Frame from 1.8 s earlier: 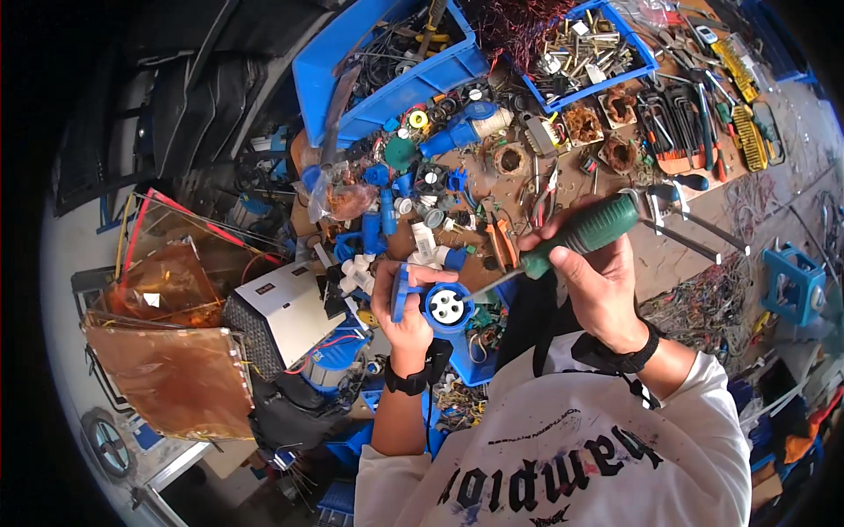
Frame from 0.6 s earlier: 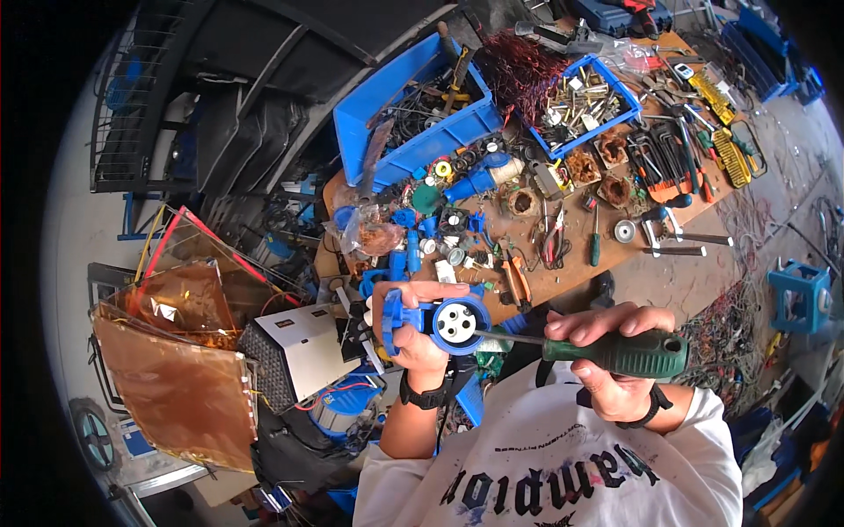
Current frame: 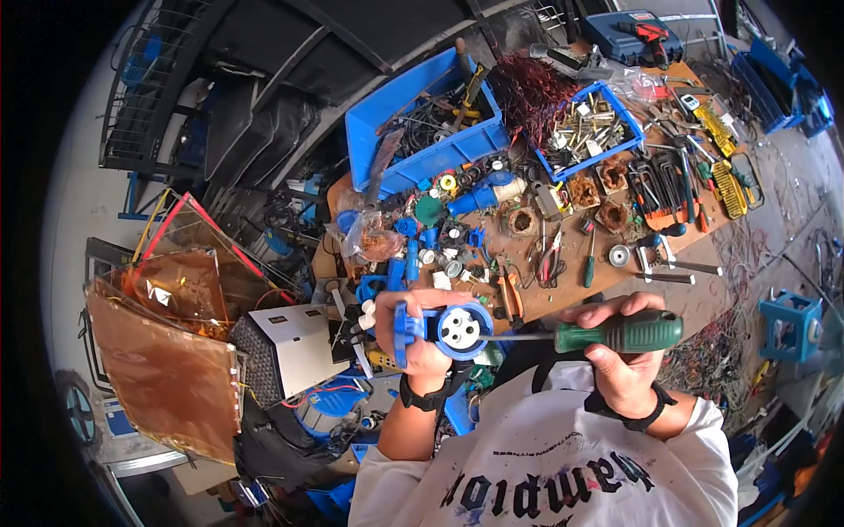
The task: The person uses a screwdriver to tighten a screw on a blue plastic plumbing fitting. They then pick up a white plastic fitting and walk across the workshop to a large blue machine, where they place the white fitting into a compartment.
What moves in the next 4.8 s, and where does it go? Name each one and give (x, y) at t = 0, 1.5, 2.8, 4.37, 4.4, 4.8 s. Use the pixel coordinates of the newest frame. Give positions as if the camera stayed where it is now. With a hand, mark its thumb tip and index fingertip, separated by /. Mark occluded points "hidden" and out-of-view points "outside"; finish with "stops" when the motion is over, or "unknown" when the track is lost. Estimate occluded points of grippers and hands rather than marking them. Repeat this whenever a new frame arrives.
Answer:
green-handled screwdriver: (600, 335) (607, 438) (571, 424) (489, 389) (474, 391) (481, 371)
blue plastic socket housing with flip lid: (450, 331) (446, 391) (435, 378) (413, 358) (412, 357) (408, 351)
white plastic insert with wires: (460, 329) (461, 389) (453, 377) (425, 356) (426, 355) (420, 349)
left hand: (407, 361)/(415, 302) (415, 457)/(400, 344) (399, 419)/(401, 336) (381, 386)/(385, 327) (379, 386)/(385, 327) (377, 383)/(383, 319)
right hand: (584, 354)/(625, 312) (554, 440)/(634, 426) (533, 456)/(576, 371) (517, 452)/(487, 405) (511, 457)/(486, 398) (531, 401)/(470, 404)

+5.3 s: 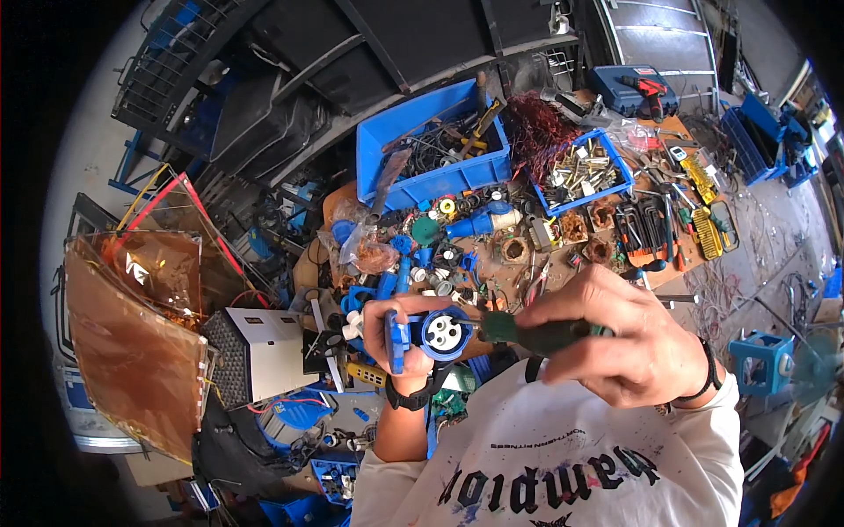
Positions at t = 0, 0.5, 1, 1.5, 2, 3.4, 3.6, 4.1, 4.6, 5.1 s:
green-handled screwdriver: (530, 332) (515, 332) (486, 324) (458, 328) (448, 330) (502, 280) (500, 285) (495, 288) (497, 288) (499, 273)
blue plastic socket housing with flip lid: (433, 335) (425, 333) (413, 334) (395, 337) (384, 337) (412, 274) (416, 287) (421, 297) (440, 299) (442, 297)
white plastic insert with wires: (443, 333) (436, 330) (424, 332) (404, 336) (394, 337) hidden hidden (370, 269) (392, 266) (459, 303)
left hand: (413, 361)/(401, 312) (405, 353)/(399, 306) (399, 343)/(389, 308) (379, 342)/(375, 311) (367, 342)/(365, 310) (330, 269)/(371, 241) (333, 270)/(377, 246) (341, 275)/(385, 254) (355, 266)/(398, 253) (451, 280)/(438, 280)
right hand: (566, 362)/(544, 352) (553, 368)/(519, 341) (519, 362)/(491, 331) (490, 364)/(476, 331) (489, 355)/(467, 326) (492, 323)/(500, 301) (488, 329)/(500, 312) (488, 338)/(494, 314) (492, 328)/(499, 311) (467, 316)/(480, 283)

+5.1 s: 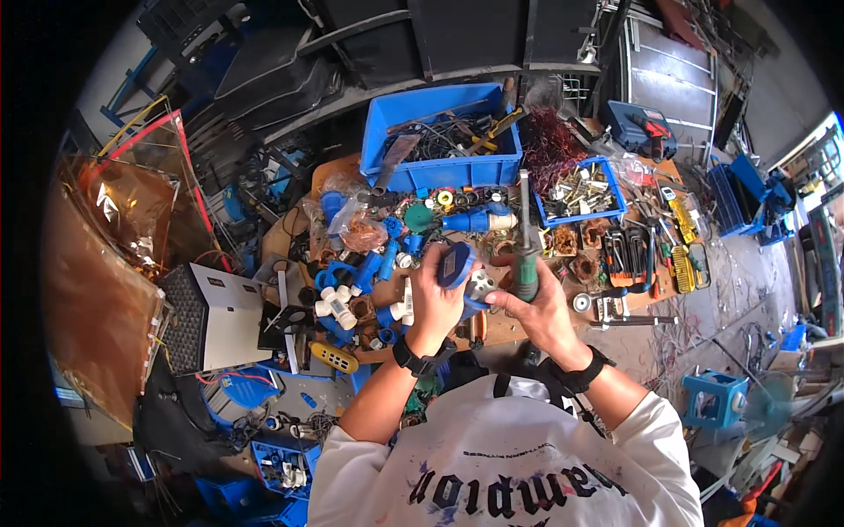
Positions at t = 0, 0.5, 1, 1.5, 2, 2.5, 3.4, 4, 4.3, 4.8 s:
green-handled screwdriver: (526, 261) (531, 269) (523, 276) (518, 282) (514, 280) (512, 286) (534, 267) (503, 310) (493, 289) hidden
blue plastic socket housing with flip lid: (463, 277) (473, 286) (471, 294) (479, 297) (479, 301) (475, 301) (449, 297) (392, 363) (383, 365) (436, 294)
white plastic insert with wires: (480, 285) (487, 296) (484, 303) hidden hidden hidden (471, 291) (401, 345) (392, 348) (465, 292)
left hand: (476, 260)/(460, 259) (490, 275)/(472, 268) (488, 281)/(473, 273) (485, 292)/(478, 280) (485, 298)/(478, 286) (482, 297)/(472, 285) (458, 273)/(445, 269) (377, 331)/(369, 327) (367, 335)/(360, 333) (447, 280)/(434, 275)
right hand: (489, 298)/(502, 268) (498, 300)/(508, 277) (497, 315)/(502, 286) (498, 311)/(511, 291) (499, 310)/(512, 291) (499, 312)/(513, 295) (516, 290)/(519, 289) (497, 330)/(502, 325) (490, 311)/(508, 291) (449, 313)/(472, 283)

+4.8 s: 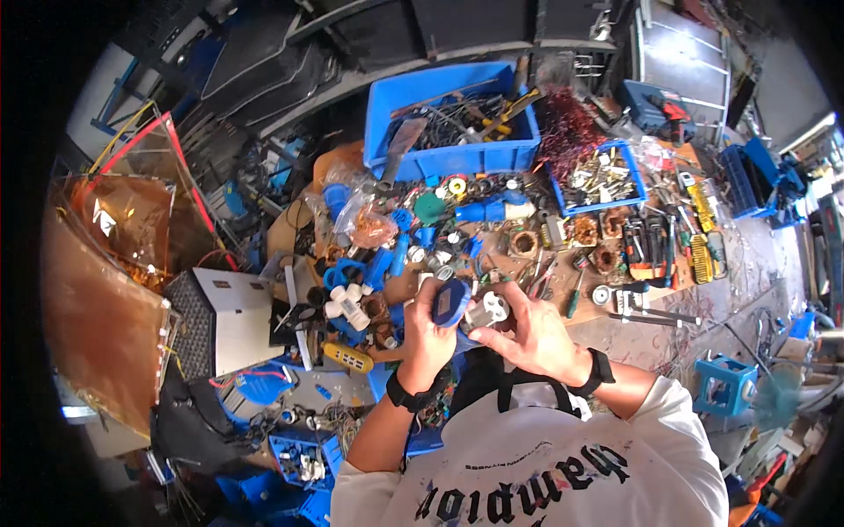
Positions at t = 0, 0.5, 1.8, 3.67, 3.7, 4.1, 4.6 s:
blue plastic socket housing with flip lid: (458, 312) (548, 321) (494, 344) (537, 326) (533, 330) (453, 410) (414, 470)
white plastic insert with wires: (489, 310) (583, 319) (689, 270) (582, 270) (576, 270) (470, 362) (433, 334)
left hand: (469, 296)/(455, 291) (569, 310)/(550, 302) (491, 384)/(446, 322) (501, 333)/(493, 303) (497, 339)/(489, 308) (421, 430)/(424, 401) (398, 475)/(401, 465)
right hand: (474, 337)/(496, 298) (559, 336)/(580, 307) (711, 263)/(708, 281) (589, 284)/(581, 272) (587, 284)/(578, 272) (482, 364)/(475, 347) (437, 334)/(437, 326)

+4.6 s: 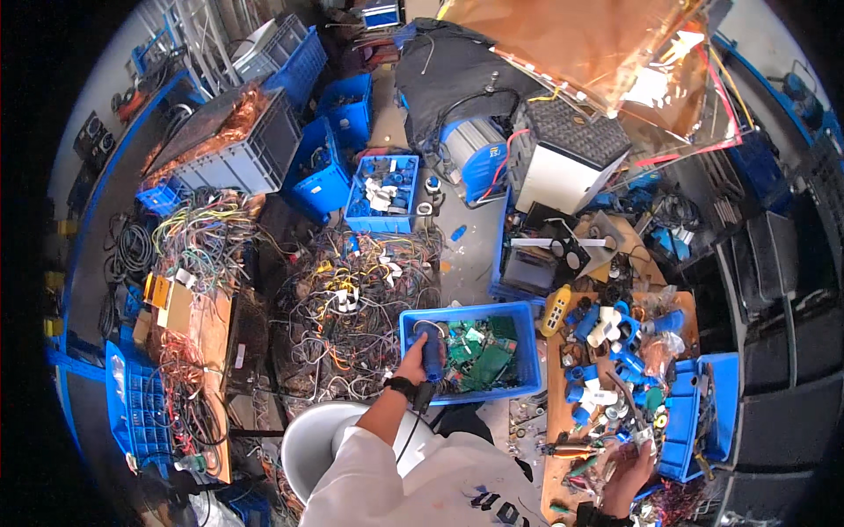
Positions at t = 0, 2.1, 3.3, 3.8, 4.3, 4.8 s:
white plastic insert with wires: (644, 437) (624, 402) (663, 428) (663, 479) outside (635, 475)
left hand: (426, 334)/(436, 340) (468, 326)/(476, 330) (653, 409)/(673, 394) (654, 482)/(675, 471) (669, 513)/(671, 514) (653, 464)/(644, 469)
right hand: (650, 443)/(646, 439) (622, 414)/(632, 405) (668, 441)/(657, 428) (666, 491)/(661, 475) outside outside

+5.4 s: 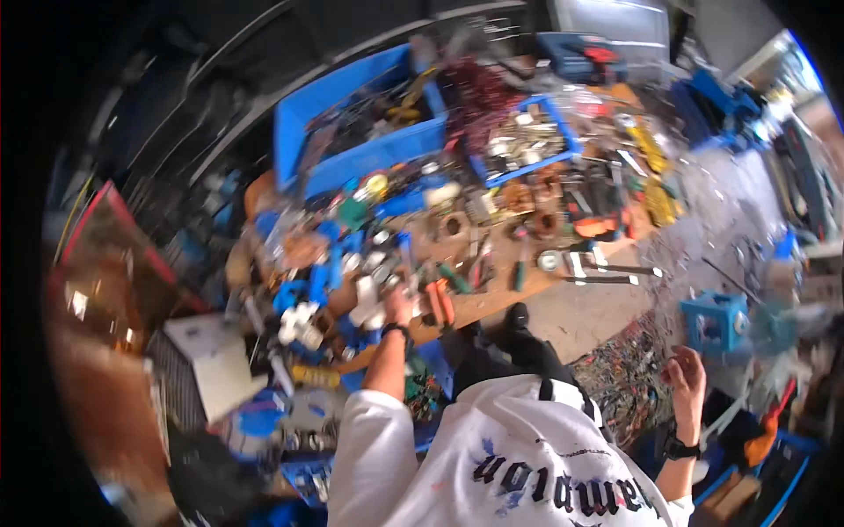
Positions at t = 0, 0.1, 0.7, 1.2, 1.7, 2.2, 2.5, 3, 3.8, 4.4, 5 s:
left hand: (417, 295)/(404, 287) (411, 296)/(398, 286) (385, 289)/(380, 290) (494, 318)/(484, 324) (616, 282)/(611, 290) (662, 225)/(659, 232) (695, 228)/(689, 226) (706, 186)/(705, 192) (725, 114)/(724, 115) (727, 100)/(722, 95) (723, 104)/(720, 102)
right hand: (674, 361)/(674, 352) (669, 369)/(670, 360) (676, 378)/(675, 372) (730, 324)/(727, 321) (752, 291)/(748, 294) (761, 269)/(759, 271) (776, 224)/(774, 225) (786, 180)/(784, 181) (771, 137)/(770, 138) stops

